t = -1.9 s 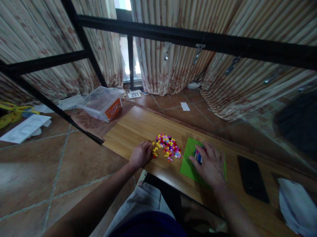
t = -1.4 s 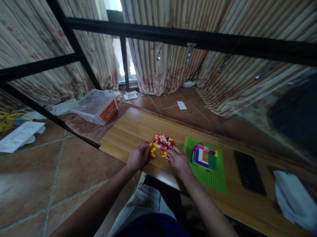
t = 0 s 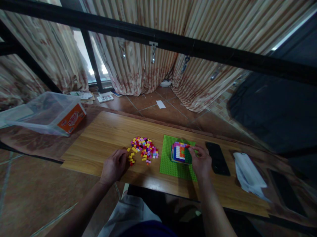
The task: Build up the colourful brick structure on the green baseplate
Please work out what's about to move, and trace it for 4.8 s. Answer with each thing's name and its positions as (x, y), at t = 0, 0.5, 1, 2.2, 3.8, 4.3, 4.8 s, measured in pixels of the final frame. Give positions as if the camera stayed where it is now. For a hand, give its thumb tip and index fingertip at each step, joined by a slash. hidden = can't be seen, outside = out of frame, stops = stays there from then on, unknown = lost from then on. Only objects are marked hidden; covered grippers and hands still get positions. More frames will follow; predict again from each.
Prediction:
small orange-red brick: hidden hidden hidden (153, 161) (188, 147) stops
right hand: (191, 148)/(190, 149) (189, 148)/(191, 146) (201, 151)/(201, 149) (156, 163)/(152, 162) (189, 148)/(189, 144) (188, 147)/(188, 144) (196, 149)/(195, 146)

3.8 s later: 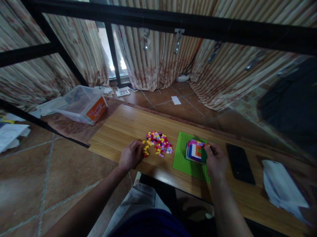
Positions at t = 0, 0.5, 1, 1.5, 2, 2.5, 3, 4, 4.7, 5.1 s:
small yellow brick: hidden hidden hidden hidden (188, 155) (205, 148) (204, 147) (205, 144) (206, 149) (206, 149)
right hand: (207, 146)/(207, 143) (206, 146)/(206, 143) (216, 148)/(214, 145) (162, 157)/(160, 156) (190, 157)/(187, 156) (207, 149)/(203, 149) (205, 145)/(202, 147) (205, 143)/(204, 142) (173, 153)/(169, 151) (158, 154)/(155, 154)

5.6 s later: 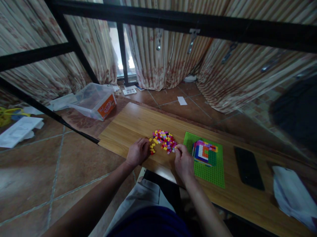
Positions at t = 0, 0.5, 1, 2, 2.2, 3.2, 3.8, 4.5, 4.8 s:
small pink brick: (167, 151) (168, 150) (181, 152) (207, 147) (208, 147) hidden hidden hidden hidden
small yellow brick: hidden hidden hidden hidden hidden hidden (155, 152) (165, 151) (186, 150)
right hand: (177, 149)/(174, 149) (169, 150)/(166, 148) (184, 152)/(181, 149) (210, 147)/(209, 146) (209, 146)/(212, 144) (203, 152)/(201, 149) (156, 153)/(153, 151) (167, 152)/(165, 153) (188, 152)/(187, 151)

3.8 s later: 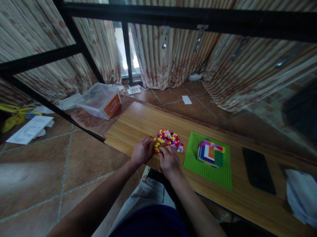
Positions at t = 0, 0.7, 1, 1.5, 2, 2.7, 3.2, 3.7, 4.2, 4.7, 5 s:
small yellow brick: (159, 151) (170, 150) (191, 150) (213, 146) (215, 146) (213, 144) hidden hidden hidden hidden hidden
small pale blue brick: hidden hidden hidden hidden hidden hidden hidden (179, 150) (178, 150) (185, 150) (192, 153)
right hand: (161, 152)/(158, 150) (172, 152)/(169, 152) (194, 152)/(193, 150) (215, 148)/(211, 147) (217, 146)/(214, 147) (216, 143)/(215, 143) (221, 145)/(220, 143) (189, 156)/(184, 154) (179, 151)/(175, 152) (187, 152)/(183, 151) (193, 154)/(191, 152)

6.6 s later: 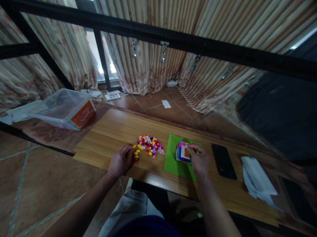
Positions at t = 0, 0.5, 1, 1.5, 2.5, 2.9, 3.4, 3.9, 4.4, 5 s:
small magenta brick: (154, 156) (154, 156) (153, 155) (153, 154) (178, 148) (183, 146) (184, 145) (185, 144) hidden hidden
right hand: (189, 147)/(188, 147) (192, 151)/(190, 148) (154, 159)/(151, 158) (154, 156)/(152, 157) (181, 150)/(176, 149) (186, 147)/(184, 147) (186, 143)/(188, 144) (186, 144)/(186, 144) (165, 154)/(161, 152) (163, 151)/(160, 153)

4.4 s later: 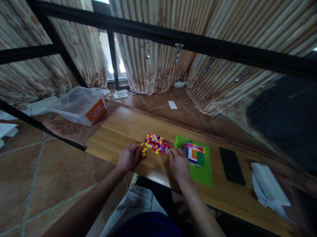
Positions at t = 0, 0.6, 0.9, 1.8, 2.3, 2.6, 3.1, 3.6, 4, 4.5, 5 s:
small light pink brick: hidden (168, 151) (167, 150) (193, 154) (189, 147) (190, 147) (190, 146) (193, 146) (191, 145) hidden hidden
right hand: (172, 153)/(168, 152) (170, 151)/(166, 152) (169, 151)/(166, 152) (195, 156)/(193, 153) (191, 147)/(189, 146) (193, 147)/(190, 146) (192, 146)/(190, 146) (195, 147)/(194, 146) (192, 144)/(194, 143) (191, 144)/(192, 144) (191, 146)/(187, 144)

